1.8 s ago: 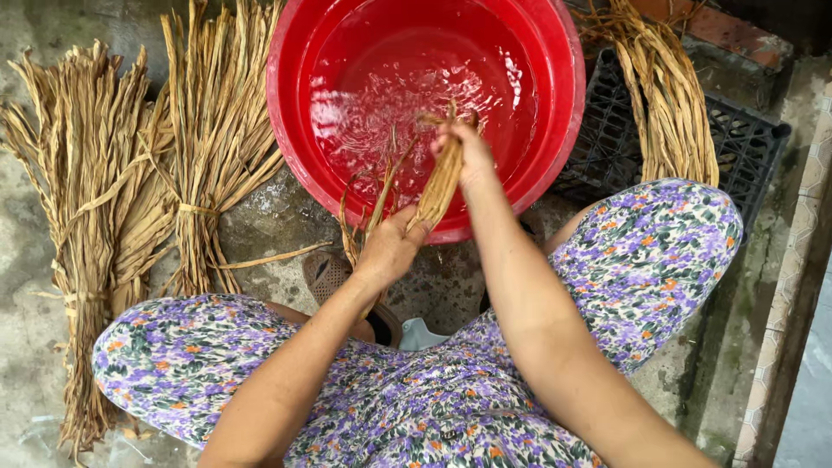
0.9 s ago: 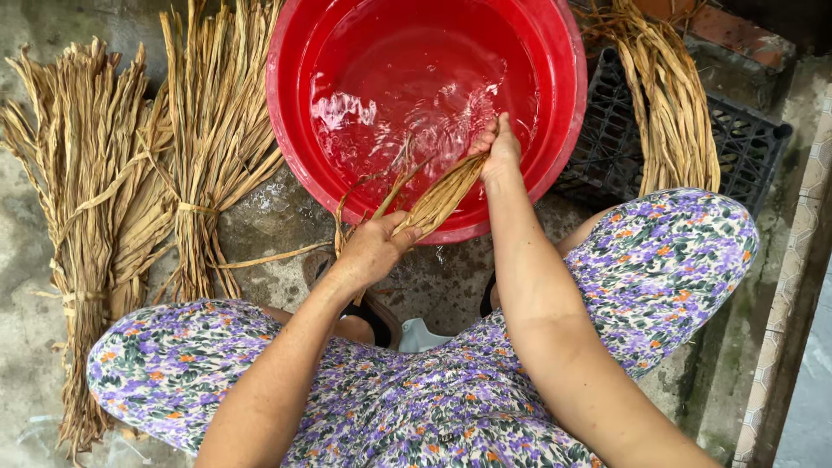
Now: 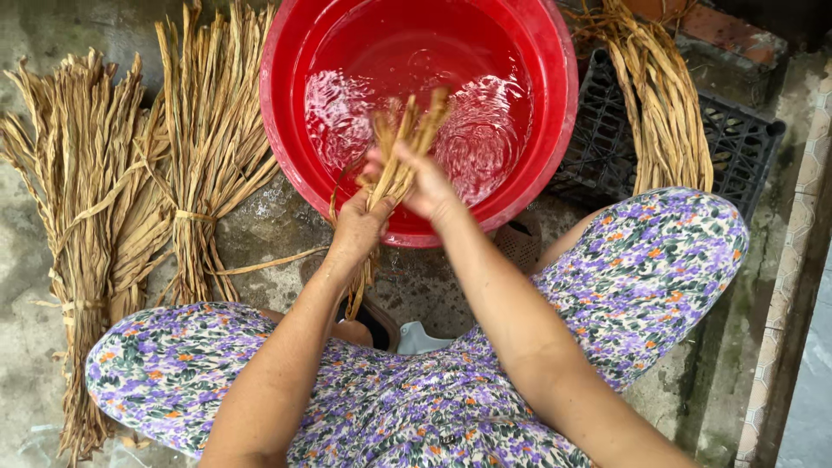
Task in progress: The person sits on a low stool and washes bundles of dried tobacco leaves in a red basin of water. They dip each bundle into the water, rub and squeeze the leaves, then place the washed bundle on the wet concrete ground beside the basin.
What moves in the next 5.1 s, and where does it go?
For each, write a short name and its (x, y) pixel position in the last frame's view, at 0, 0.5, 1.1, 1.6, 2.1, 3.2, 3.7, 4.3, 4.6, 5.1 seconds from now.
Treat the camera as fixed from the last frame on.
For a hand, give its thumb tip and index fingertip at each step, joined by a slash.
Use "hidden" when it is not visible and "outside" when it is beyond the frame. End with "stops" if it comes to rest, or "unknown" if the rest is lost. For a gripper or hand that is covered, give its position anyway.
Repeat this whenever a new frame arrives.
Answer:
small bunch of dried leaves: (390, 182) (427, 205) (416, 207) (336, 134) (430, 16) (438, 70) (427, 74) (431, 87) (433, 76) (434, 66)
left hand: (392, 198)/(398, 195) (410, 234)/(411, 223) (414, 219)/(411, 212) (341, 148)/(341, 142) outside (425, 168)/(415, 172) (427, 164)/(419, 172) (436, 187)/(421, 184) (430, 172)/(423, 170) (444, 178)/(444, 182)
right hand: (398, 139)/(386, 133) (490, 119)/(471, 124) (416, 152)/(418, 143) (360, 168)/(396, 76) (409, 68)/(441, 42) (422, 142)/(433, 134) (424, 168)/(435, 168) (435, 179)/(441, 178) (424, 191)/(431, 188) (410, 155)/(412, 159)

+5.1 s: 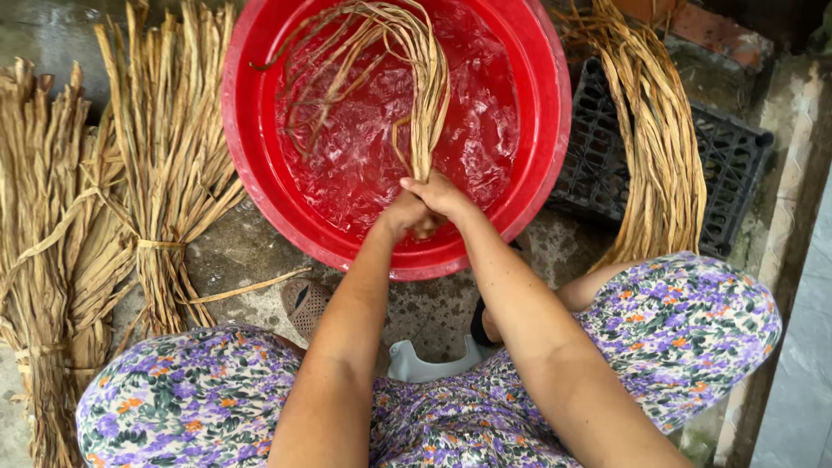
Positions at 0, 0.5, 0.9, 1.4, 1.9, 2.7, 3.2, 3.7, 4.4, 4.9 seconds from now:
small bunch of dried leaves: (429, 85) (442, 60) (424, 112) (535, 123) (724, 180) (654, 166) (683, 151) hidden hidden hidden
large bundle of dried leaves: (165, 162) (165, 162) (165, 162) (165, 162) (165, 162) (165, 162) (165, 162) (165, 162) (207, 165) (161, 159)
single dried leaf strand: (160, 244) (160, 244) (160, 244) (160, 244) (160, 244) (160, 244) (160, 244) (160, 244) (203, 230) (154, 194)
left hand: (443, 200)/(442, 202) (393, 169)/(396, 179) (435, 182)/(417, 186) (373, 56)/(347, 55) (656, 13)/outside (230, 43)/(223, 13) (135, 77)/(109, 33) (80, 251)/(65, 240) (238, 255)/(171, 260) (179, 242)/(147, 243)
right hand: (408, 181)/(410, 183) (437, 160)/(445, 156) (430, 231)/(417, 224) (705, 220)/(680, 175) (673, 277)/(683, 254) (610, 259)/(643, 238) (683, 216)/(713, 200) (683, 93)/(676, 40) (634, 132)/(630, 100) (577, 122)/(566, 87)

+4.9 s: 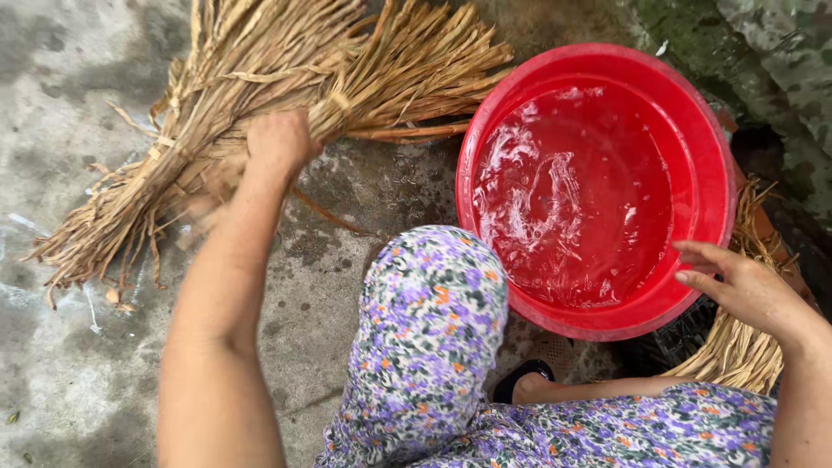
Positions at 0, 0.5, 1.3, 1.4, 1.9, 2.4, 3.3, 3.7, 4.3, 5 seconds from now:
large bundle of dried leaves: (370, 85) (451, 66) (679, 54) (664, 45) (642, 16) outside (374, 7) (341, 14) (293, 92) (377, 148)
single dried leaf strand: (338, 101) (496, 44) (546, 77) (553, 81) (587, 103) (587, 81) (484, 138) (620, 88) (660, 181) (568, 167)
left hand: (319, 145)/(297, 128) outside (732, 155)/outside (731, 130)/outside (734, 53)/outside outside outside outside (218, 78)/(225, 92) (328, 64)/(317, 36)
right hand: (680, 276)/(681, 248) (633, 203)/(663, 133) (627, 100)/(656, 63) (598, 122)/(643, 69) (643, 128)/(643, 93) (665, 128)/(664, 121) (592, 225)/(578, 237) (807, 204)/(783, 208) (805, 215)/(794, 203) (524, 248)/(535, 265)

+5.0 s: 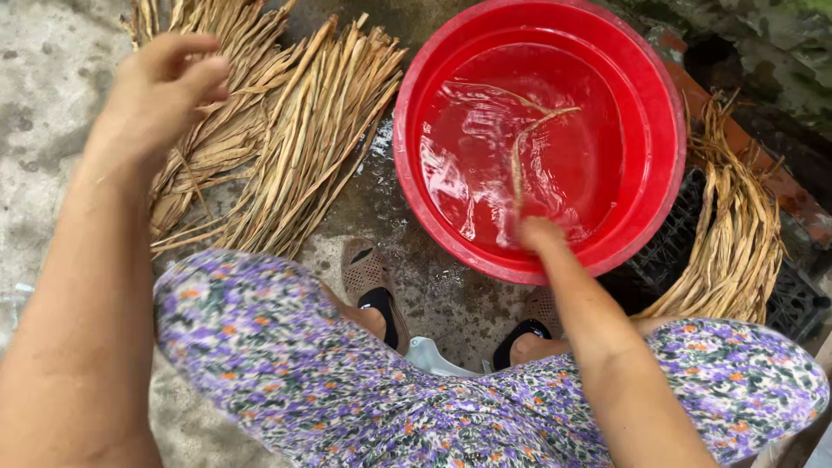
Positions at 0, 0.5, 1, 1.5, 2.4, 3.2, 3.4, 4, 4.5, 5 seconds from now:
single dried leaf strand: (533, 126) (546, 135) (546, 131) (446, 126) (461, 138) (457, 152) (454, 160) (451, 126) (441, 122) (423, 102)
left hand: (224, 68)/(214, 47) (466, 220)/(460, 218) (477, 222)/(474, 225) (294, 138)/(317, 143) (426, 165)/(423, 135) (448, 157)/(456, 159) (431, 139)/(447, 165) (463, 139)/(457, 89) (448, 122)/(431, 70) (414, 50)/(420, 28)
right hand: (505, 216)/(521, 231) (486, 232)/(485, 230) (490, 175)/(485, 180) (604, 174)/(591, 173) (498, 168)/(489, 152) (456, 178)/(450, 165) (458, 182)/(447, 177) (475, 183)/(460, 185) (475, 184)/(462, 193) (484, 200)/(480, 196)

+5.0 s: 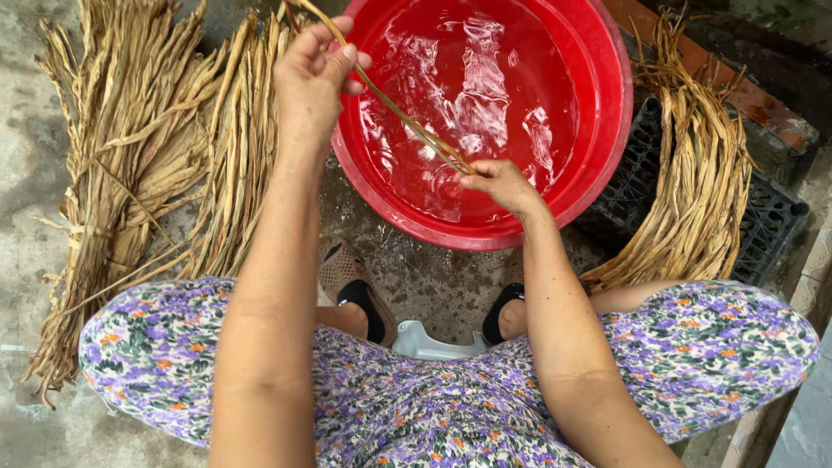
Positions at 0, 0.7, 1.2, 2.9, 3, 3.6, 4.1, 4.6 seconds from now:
single dried leaf strand: (377, 94) hidden hidden outside stops
thin bunch of dried leaves: hidden hidden hidden hidden (457, 113) (473, 110) (470, 115) (440, 119)
left hand: (349, 46)/(351, 21) (77, 27)/(67, 13) (202, 194)/(198, 193) unknown
right hand: (459, 179)/(455, 175) (478, 209)/(478, 199) (538, 172)/(545, 166) (496, 136)/(518, 125) (502, 145)/(526, 138) (475, 173)/(475, 170) (454, 184)/(454, 181) (472, 161)/(480, 162)

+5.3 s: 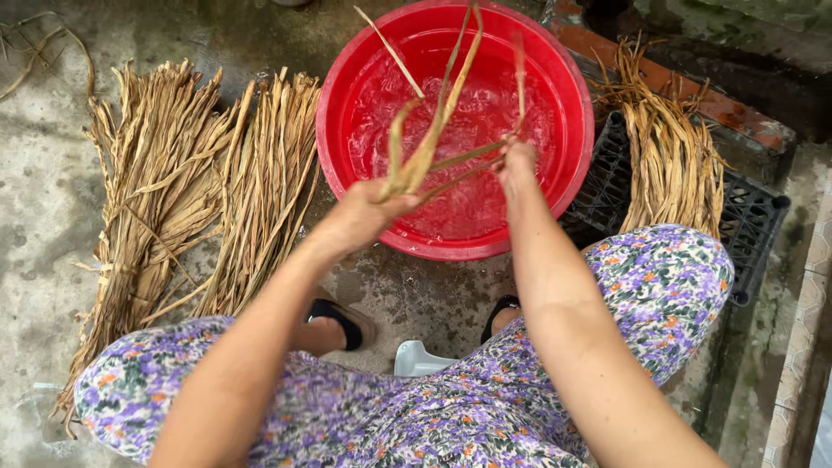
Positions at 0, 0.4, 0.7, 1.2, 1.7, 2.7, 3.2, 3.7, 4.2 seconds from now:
thin bunch of dried leaves: (429, 143) (414, 142) (462, 172) (412, 144) (492, 183) (466, 204) (414, 139) (395, 147) (409, 164)
left hand: (414, 197)/(415, 198) (405, 186)/(407, 202) (437, 225)/(432, 239) (383, 203)/(388, 200) (443, 245)/(437, 268) (378, 267)/(385, 268) (400, 201)/(404, 218) (362, 202)/(369, 209) (408, 219)/(422, 227)
right hand: (517, 132)/(501, 133) (428, 142)/(411, 159) (461, 146)/(453, 152) (546, 131)/(505, 147) (503, 149)/(497, 147) (546, 137)/(531, 139) (421, 161)/(416, 167) (550, 143)/(542, 153) (396, 193)/(394, 178)

